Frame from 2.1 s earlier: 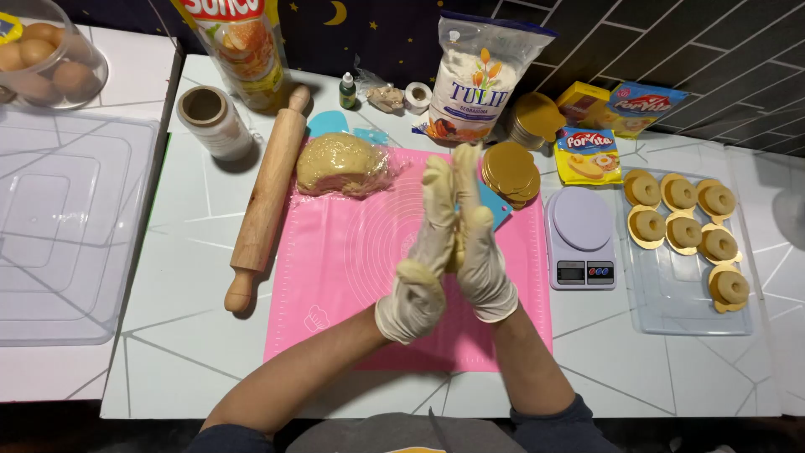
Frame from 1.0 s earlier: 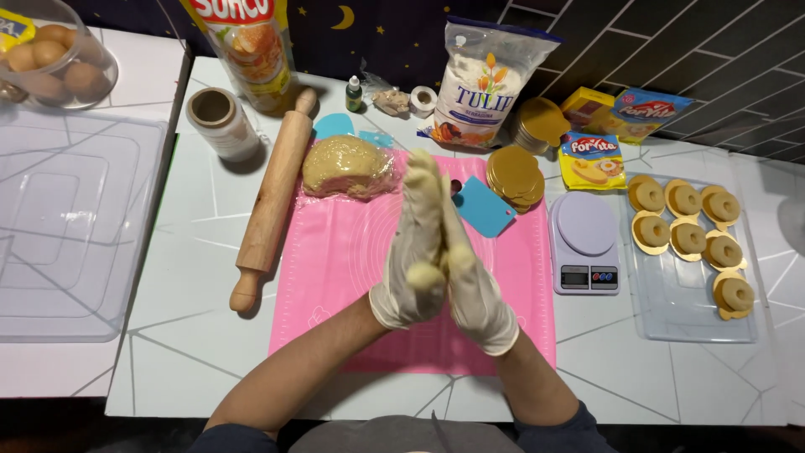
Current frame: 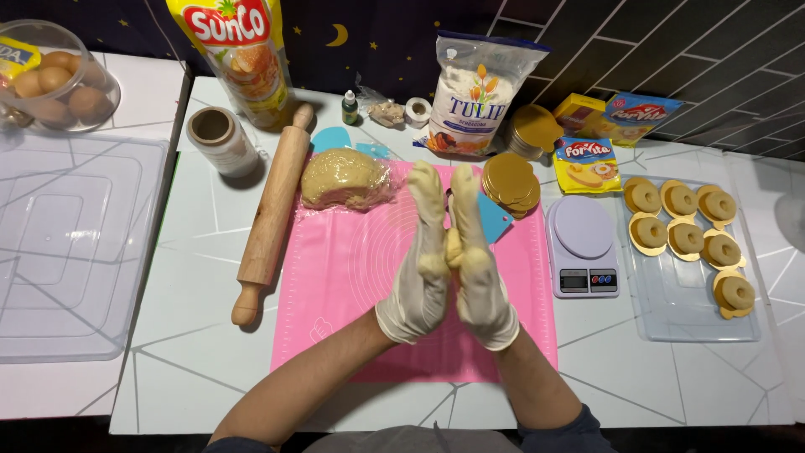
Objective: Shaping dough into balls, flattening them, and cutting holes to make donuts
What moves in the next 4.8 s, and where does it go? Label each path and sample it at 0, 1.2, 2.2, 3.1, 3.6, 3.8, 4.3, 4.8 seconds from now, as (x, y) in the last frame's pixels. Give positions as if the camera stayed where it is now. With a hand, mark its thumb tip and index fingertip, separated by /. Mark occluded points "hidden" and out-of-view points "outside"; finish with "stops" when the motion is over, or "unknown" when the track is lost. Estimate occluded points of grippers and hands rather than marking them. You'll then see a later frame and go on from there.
small piece of pale dough: (454, 248) (464, 241) (431, 258) stops
left hand: (389, 240)/(388, 156) (458, 251)/(464, 202) (405, 259)/(395, 245) (425, 288)/(408, 244) (429, 291)/(414, 243) (427, 289)/(410, 242) (439, 297)/(431, 248) (420, 272)/(411, 231)
right hand: (477, 274)/(459, 184) (437, 253)/(473, 200) (420, 274)/(435, 244) (439, 266)/(441, 238) (425, 270)/(433, 241) (428, 273)/(436, 243) (436, 268)/(435, 248) (434, 271)/(435, 243)

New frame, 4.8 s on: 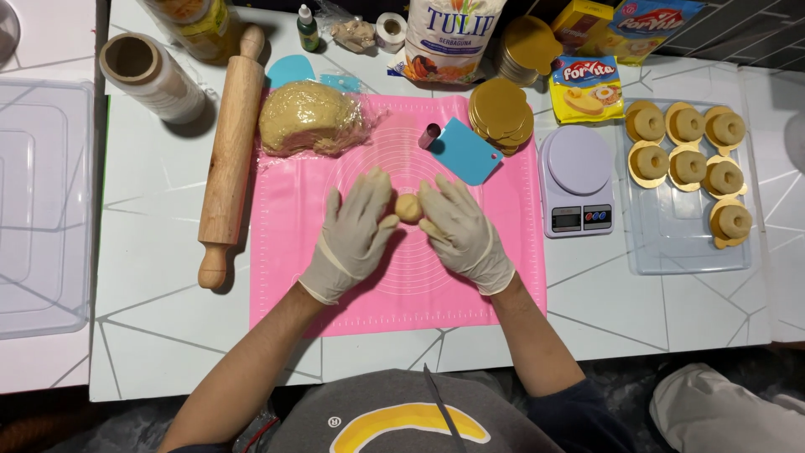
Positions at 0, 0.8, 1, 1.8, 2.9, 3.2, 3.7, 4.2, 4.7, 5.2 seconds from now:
left hand: (402, 223)/(389, 178) (386, 215)/(375, 182) (386, 213)/(374, 182) (434, 249)/(416, 195) (443, 249)/(429, 192) (432, 232)/(422, 183) (368, 208)/(372, 177) (367, 217)/(376, 180) (405, 235)/(407, 196) (411, 243)/(410, 202)
right hand: (417, 221)/(416, 191) (393, 229)/(390, 196) (400, 225)/(397, 192) (456, 199)/(451, 172) (452, 200)/(445, 177) (448, 202)/(442, 178) (390, 235)/(398, 189) (370, 257)/(385, 198) (400, 234)/(401, 198) (407, 237)/(407, 210)

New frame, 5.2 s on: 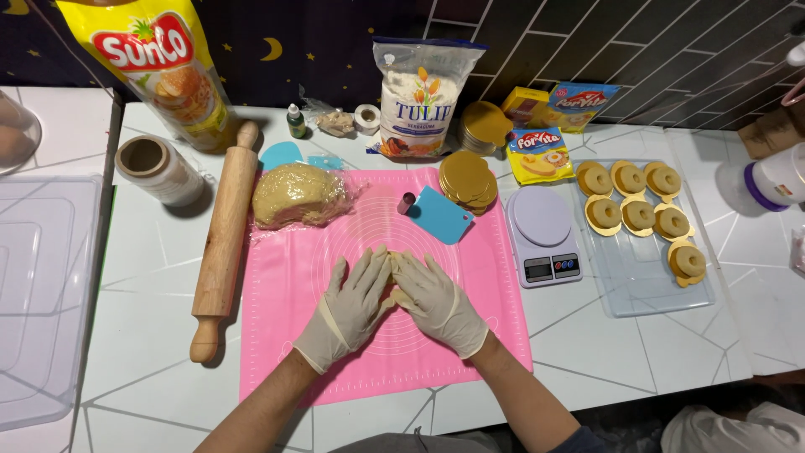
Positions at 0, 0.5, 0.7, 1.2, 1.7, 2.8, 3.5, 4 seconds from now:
left hand: (395, 303)/(391, 264) (403, 313)/(396, 267) (404, 313)/(396, 267) (386, 284)/(380, 255) (367, 269)/(362, 243) (419, 308)/(401, 259) (420, 320)/(406, 263) (399, 294)/(387, 255)
right hand: (390, 296)/(389, 271) (409, 280)/(404, 257) (405, 281)/(401, 255) (397, 281)/(397, 247) (378, 299)/(377, 257) (420, 262)/(424, 233) (414, 266)/(412, 241) (397, 286)/(399, 251)

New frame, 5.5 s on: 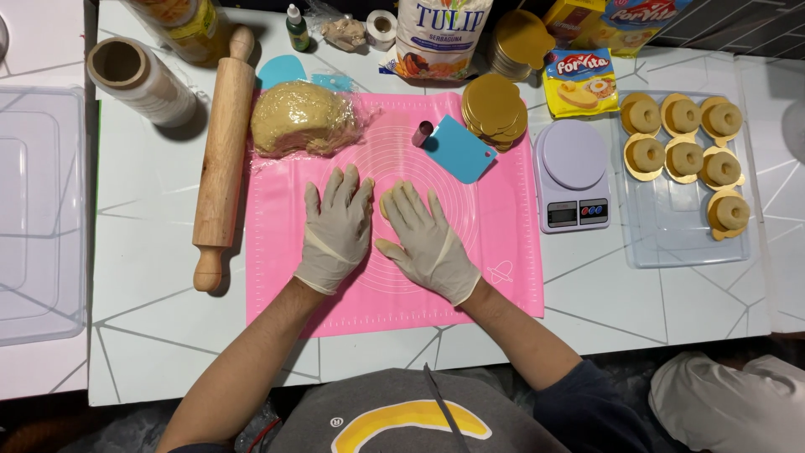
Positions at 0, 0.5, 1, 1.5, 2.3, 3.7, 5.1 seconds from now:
small piece of pale dough: (394, 204) (394, 205) (399, 210) (411, 209) hidden (396, 205) (409, 207)
left hand: (370, 206)/(370, 179) (369, 205)/(371, 179) (373, 205)/(378, 179) (418, 255)/(415, 206) (427, 248)/(423, 205) (358, 200)/(369, 176) (414, 245)/(412, 200)
right hand: (373, 245)/(383, 200) (365, 263)/(381, 202) (407, 226)/(407, 191) (442, 203)/(432, 179) (448, 201)/(436, 182) (388, 227)/(387, 192) (461, 203)/(444, 179)

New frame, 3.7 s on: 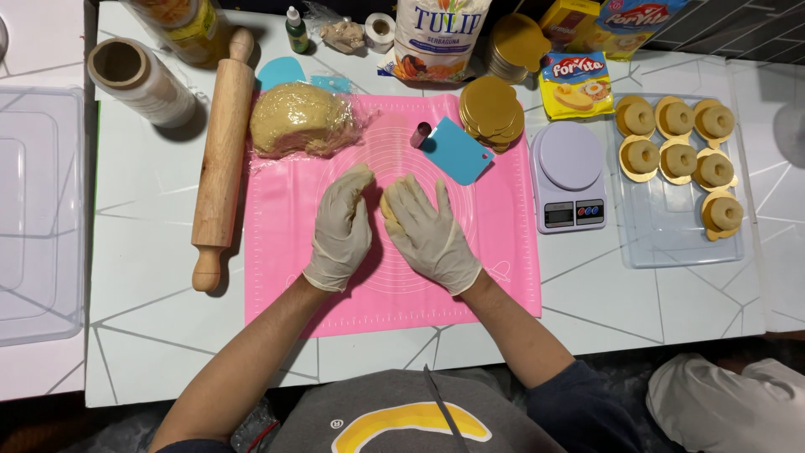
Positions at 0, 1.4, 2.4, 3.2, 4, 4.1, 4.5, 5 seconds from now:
left hand: (358, 200)/(369, 176) (413, 245)/(412, 200) (430, 254)/(423, 205) (374, 200)/(378, 180) (366, 197)/(371, 179) (365, 196)/(371, 179) (360, 195)/(368, 179) (372, 199)/(380, 182)
right hand: (388, 226)/(387, 192) (460, 203)/(443, 179) (459, 203)/(435, 188) (405, 221)/(408, 186) (383, 229)/(380, 193) (382, 230)/(379, 193) (379, 236)/(376, 202) (396, 234)/(397, 199)

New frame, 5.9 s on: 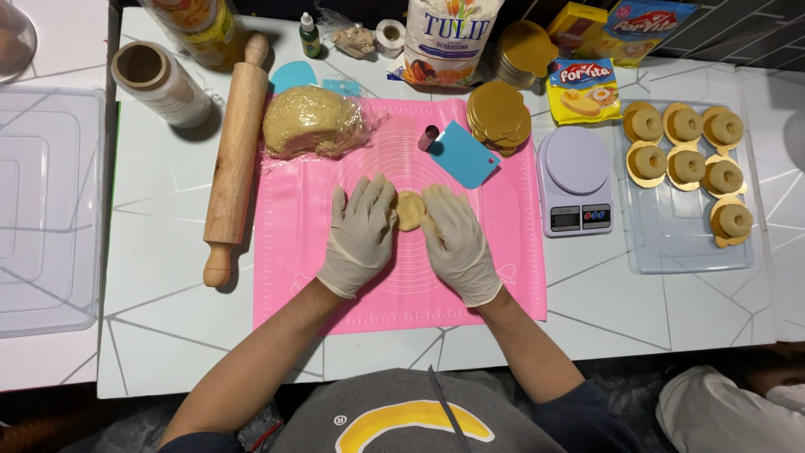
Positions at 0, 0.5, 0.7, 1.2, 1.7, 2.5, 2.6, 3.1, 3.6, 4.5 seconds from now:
left hand: (393, 213)/(394, 185) (433, 243)/(414, 199) (442, 258)/(422, 200) (443, 260)/(426, 203) (443, 259)/(430, 206) (381, 204)/(383, 183) (380, 203)/(382, 182) (375, 203)/(378, 181) (365, 200)/(374, 179) (369, 202)/(380, 185)
right hand: (419, 218)/(421, 188) (430, 213)/(430, 187) (435, 210)/(435, 185) (441, 210)/(438, 188) (445, 208)/(440, 187) (395, 229)/(402, 189) (397, 230)/(404, 189) (381, 239)/(388, 193) (377, 250)/(383, 204) (379, 272)/(390, 224)

